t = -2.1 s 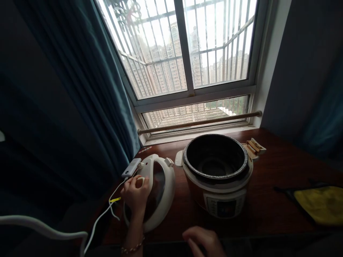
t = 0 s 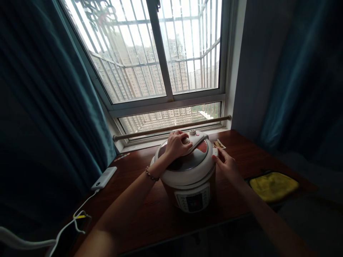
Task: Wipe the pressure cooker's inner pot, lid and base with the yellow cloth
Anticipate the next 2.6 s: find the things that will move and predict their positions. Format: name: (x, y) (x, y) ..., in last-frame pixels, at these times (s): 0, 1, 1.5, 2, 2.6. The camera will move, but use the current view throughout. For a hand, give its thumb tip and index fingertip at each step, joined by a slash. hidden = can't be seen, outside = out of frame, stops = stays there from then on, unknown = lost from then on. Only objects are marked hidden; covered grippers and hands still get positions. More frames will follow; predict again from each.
left hand: (191, 143)/(189, 139) (194, 146)/(190, 138) (194, 146)/(190, 139) (192, 142)/(187, 137) (198, 145)/(190, 138)
right hand: (214, 156)/(215, 147) (217, 156)/(216, 150) (217, 157)/(215, 151) (215, 149)/(213, 144) (217, 150)/(212, 143)

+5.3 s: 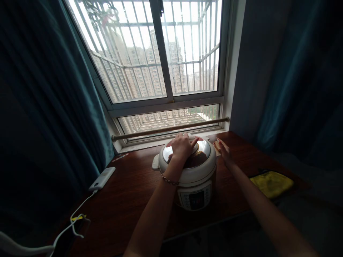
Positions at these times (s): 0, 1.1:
right hand: (221, 142)/(216, 138) (214, 140)/(208, 142)

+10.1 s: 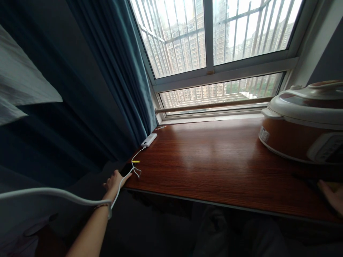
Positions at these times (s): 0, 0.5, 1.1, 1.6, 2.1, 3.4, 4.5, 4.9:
yellow cloth with black trim: hidden hidden (303, 184) (333, 192) stops

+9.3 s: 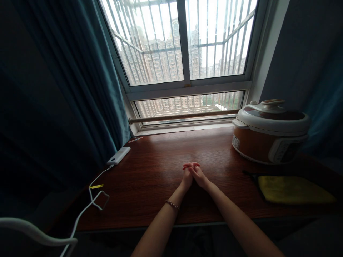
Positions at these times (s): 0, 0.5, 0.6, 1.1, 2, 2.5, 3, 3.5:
left hand: (194, 164)/(199, 166) (194, 164)/(199, 166) (194, 164)/(199, 166) (194, 164)/(199, 166) (194, 164)/(199, 166) (195, 164)/(200, 166) (194, 164)/(200, 166) (192, 166)/(192, 158)
right hand: (190, 168)/(183, 166) (190, 168)/(183, 166) (190, 168)/(183, 166) (190, 168)/(184, 166) (190, 168)/(183, 166) (190, 168)/(183, 166) (190, 167)/(183, 166) (211, 171)/(215, 160)

